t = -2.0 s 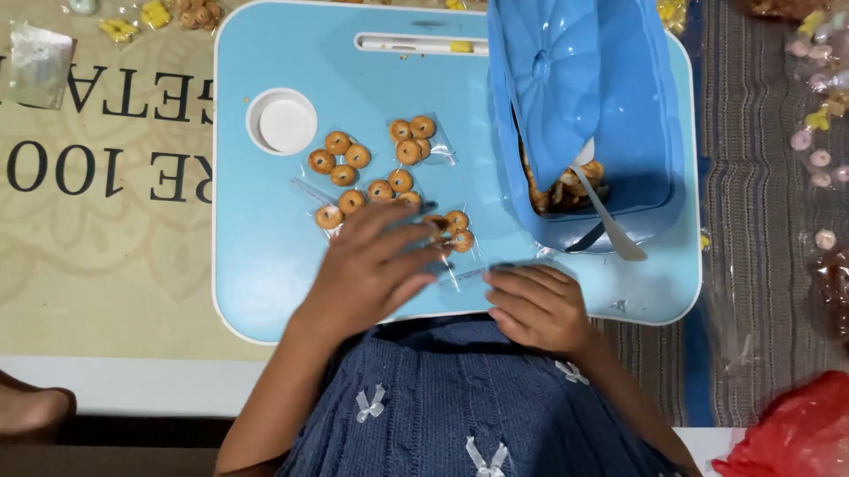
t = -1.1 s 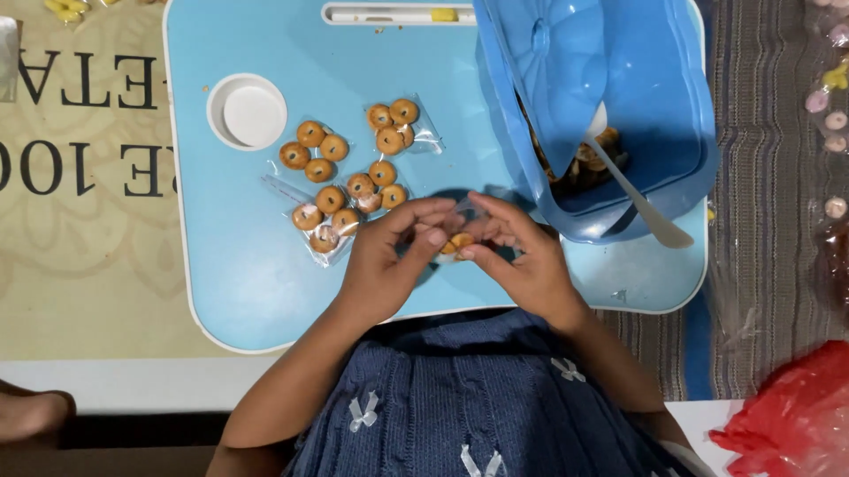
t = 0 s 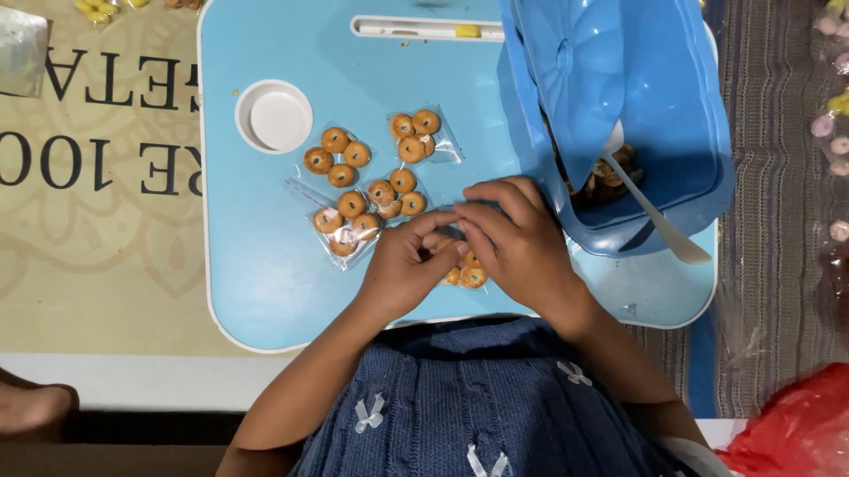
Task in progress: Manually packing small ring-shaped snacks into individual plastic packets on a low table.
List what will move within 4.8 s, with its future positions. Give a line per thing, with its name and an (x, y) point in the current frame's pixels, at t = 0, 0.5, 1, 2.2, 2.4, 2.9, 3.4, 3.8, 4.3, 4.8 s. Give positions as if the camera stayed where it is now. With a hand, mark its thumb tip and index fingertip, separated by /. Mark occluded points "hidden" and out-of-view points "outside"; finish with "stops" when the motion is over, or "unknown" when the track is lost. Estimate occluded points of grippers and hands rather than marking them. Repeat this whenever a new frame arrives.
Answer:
clear packet of ring biscuits: (464, 268) (438, 234) (432, 236) (408, 175) (406, 178) (402, 173) (402, 173) (400, 173) (432, 199) (436, 199)
left hand: (462, 247)/(463, 218) (439, 207)/(445, 203) (428, 220)/(430, 233) (389, 155)/(401, 134) (384, 155)/(395, 136) (380, 148)/(390, 132) (380, 150)/(390, 131) (379, 148)/(389, 131) (422, 177)/(433, 160) (433, 184)/(440, 167)
right hand: (462, 221)/(454, 209) (451, 185)/(448, 191) (450, 193)/(447, 204) (442, 198)/(445, 181) (450, 183)/(441, 187) (445, 203)/(448, 186) (453, 191)/(457, 180) (452, 190)/(451, 169) (469, 190)/(450, 155) (459, 185)/(458, 180)

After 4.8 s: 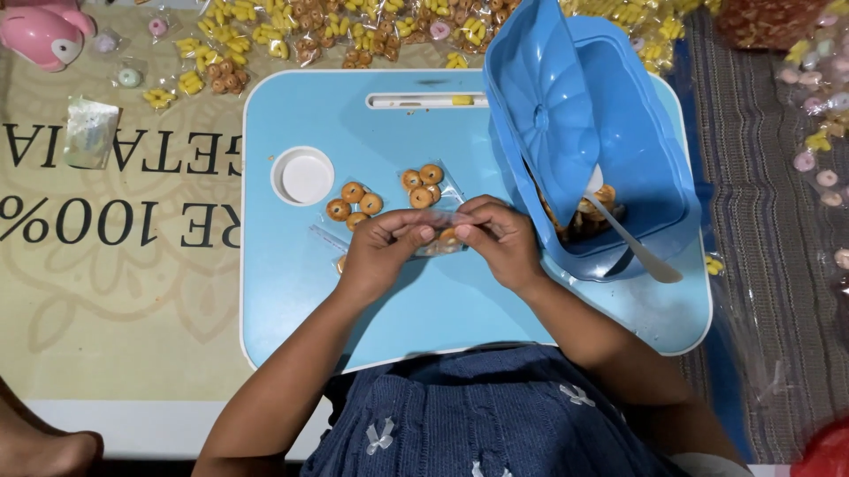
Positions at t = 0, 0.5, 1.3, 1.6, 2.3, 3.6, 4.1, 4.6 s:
left hand: (435, 225)/(441, 210) (427, 231)/(436, 214) (423, 232)/(439, 231) (417, 226)/(432, 235) (429, 237)/(421, 219) (345, 195)/(355, 182) (356, 201)/(323, 187) (343, 220)/(322, 196)
right hand: (459, 226)/(458, 222) (465, 223)/(461, 219) (471, 229)/(462, 237) (473, 231)/(462, 242) (456, 243)/(452, 229) (467, 218)/(453, 224) (455, 229)/(446, 225) (454, 228)/(445, 219)

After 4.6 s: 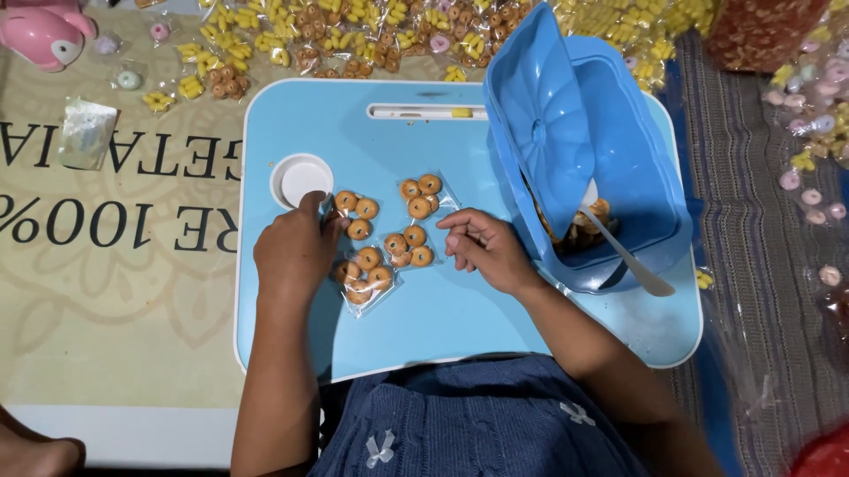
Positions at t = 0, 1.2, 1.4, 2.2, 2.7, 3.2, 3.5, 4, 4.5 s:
clear packet of ring biscuits: (352, 213) (425, 244) (434, 251) (438, 256) (426, 274) (427, 283) (426, 286) (421, 283) (397, 227)
left hand: (340, 227)/(320, 203) (423, 252)/(416, 203) (445, 279)/(444, 220) (440, 264)/(440, 252) (434, 265)/(440, 248) (435, 270)/(445, 250) (434, 272)/(444, 256) (430, 269)/(440, 260) (392, 216)/(390, 199)
right hand: (450, 238)/(441, 228) (465, 231)/(456, 228) (463, 237)/(456, 230) (449, 260)/(457, 232) (448, 249)/(445, 235) (447, 241)/(439, 241) (454, 238)/(446, 246) (467, 224)/(461, 226) (433, 270)/(449, 238)

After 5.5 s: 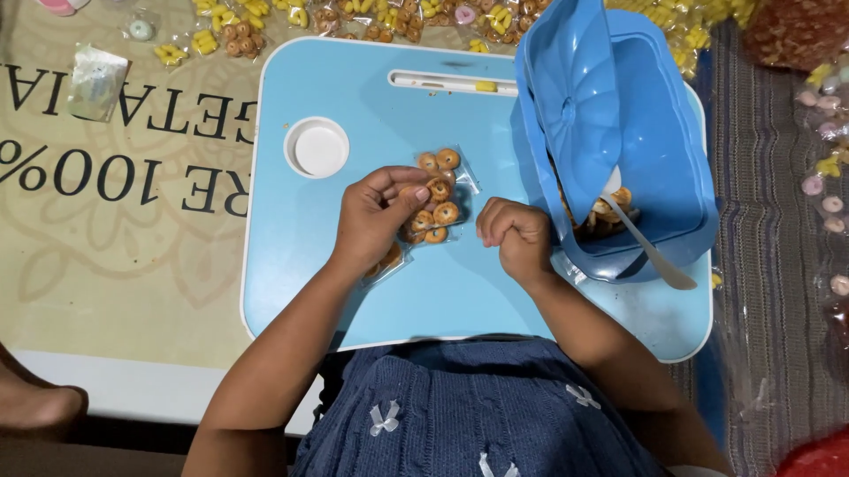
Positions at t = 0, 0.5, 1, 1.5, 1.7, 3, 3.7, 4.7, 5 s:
clear packet of ring biscuits: (432, 205) (439, 213) (454, 229) (456, 226) (459, 225) (464, 232) (459, 232) hidden hidden
clear packet of ring biscuits: (427, 231) (427, 231) (427, 231) (427, 231) (427, 231) (427, 231) (427, 231) (427, 231) (445, 227)
left hand: (426, 190)/(426, 173) (441, 205)/(443, 185) (450, 216)/(460, 204) (451, 214)/(462, 203) (448, 212)/(464, 198) (436, 223)/(459, 218) (443, 232)/(458, 223) (390, 172)/(401, 158) (423, 198)/(434, 188)
right hand: (486, 212)/(489, 248) (486, 200)/(469, 191) (476, 207)/(464, 208) (473, 209)/(468, 204) (478, 206)/(469, 200) (483, 208)/(470, 214) (474, 222)/(471, 213) (511, 194)/(492, 156) (449, 227)/(450, 214)

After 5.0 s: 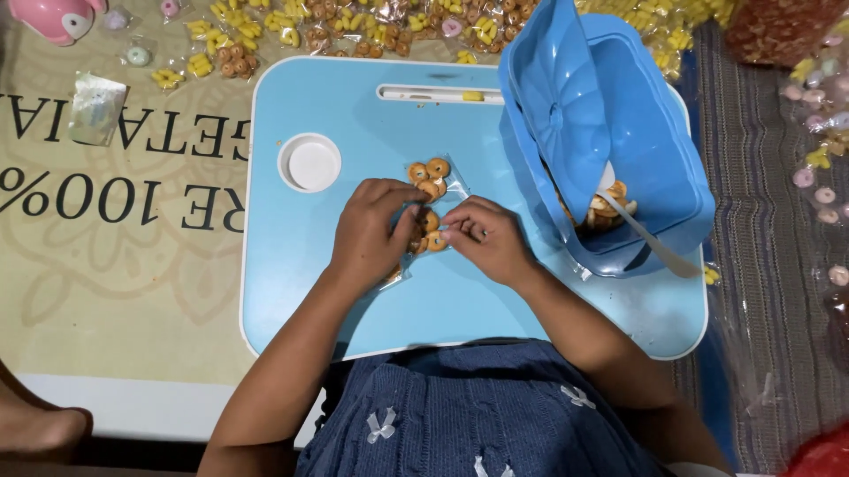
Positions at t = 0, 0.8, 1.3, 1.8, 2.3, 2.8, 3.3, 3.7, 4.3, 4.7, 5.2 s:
clear packet of ring biscuits: (426, 232) (443, 227) (447, 245) (445, 245) (443, 260) (439, 271) (437, 275) (428, 242) (423, 225) (432, 224) (446, 223)
left hand: (413, 206)/(423, 195) (437, 237)/(448, 201) (442, 233)/(444, 226) (435, 228)/(441, 213) (441, 247)/(448, 228) (442, 243)/(448, 249) (443, 246)/(446, 256) (415, 209)/(434, 205) (401, 190)/(420, 183) (406, 193)/(425, 183) (447, 235)/(439, 188)
right hand: (441, 233)/(442, 220) (466, 219)/(460, 204) (458, 226)/(451, 218) (445, 243)/(452, 197) (451, 225)/(445, 210) (449, 229)/(447, 231) (456, 222)/(457, 229) (481, 199)/(477, 204) (463, 210)/(459, 207) (467, 207)/(458, 202) (457, 218)/(454, 211)

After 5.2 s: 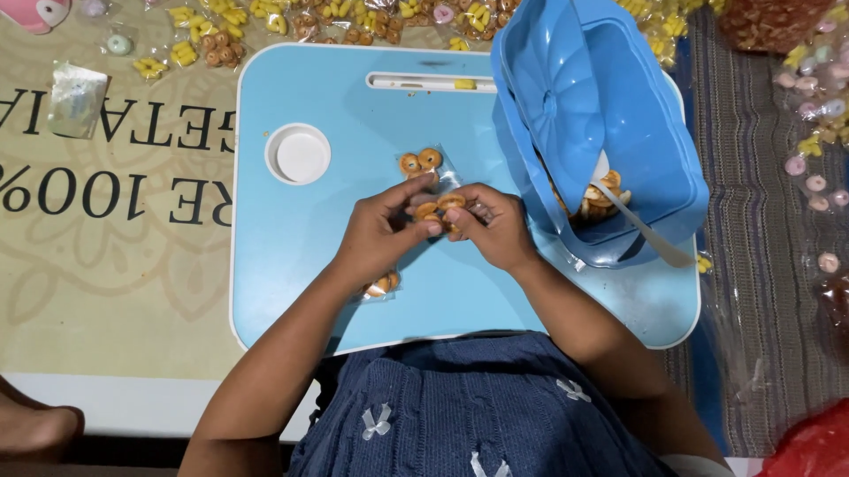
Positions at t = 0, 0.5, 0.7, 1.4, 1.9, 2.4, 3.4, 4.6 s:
clear packet of ring biscuits: (439, 215) (440, 223) (446, 227) (448, 224) (449, 226) (452, 225) (412, 103) hidden
clear packet of ring biscuits: (422, 164) (422, 164) (422, 164) (422, 164) (422, 164) (422, 164) (422, 164) (443, 199)
left hand: (440, 226)/(432, 178) (441, 228)/(440, 193) (434, 211)/(443, 197) (425, 211)/(438, 202) (426, 212)/(432, 214) (428, 215)/(437, 226) (330, 163)/(351, 162) (436, 213)/(447, 184)
right hand: (450, 210)/(447, 202) (450, 208)/(446, 201) (453, 205)/(446, 201) (461, 200)/(448, 199) (465, 198)/(450, 205) (478, 196)/(465, 210) (481, 187)/(485, 127) (446, 212)/(451, 182)

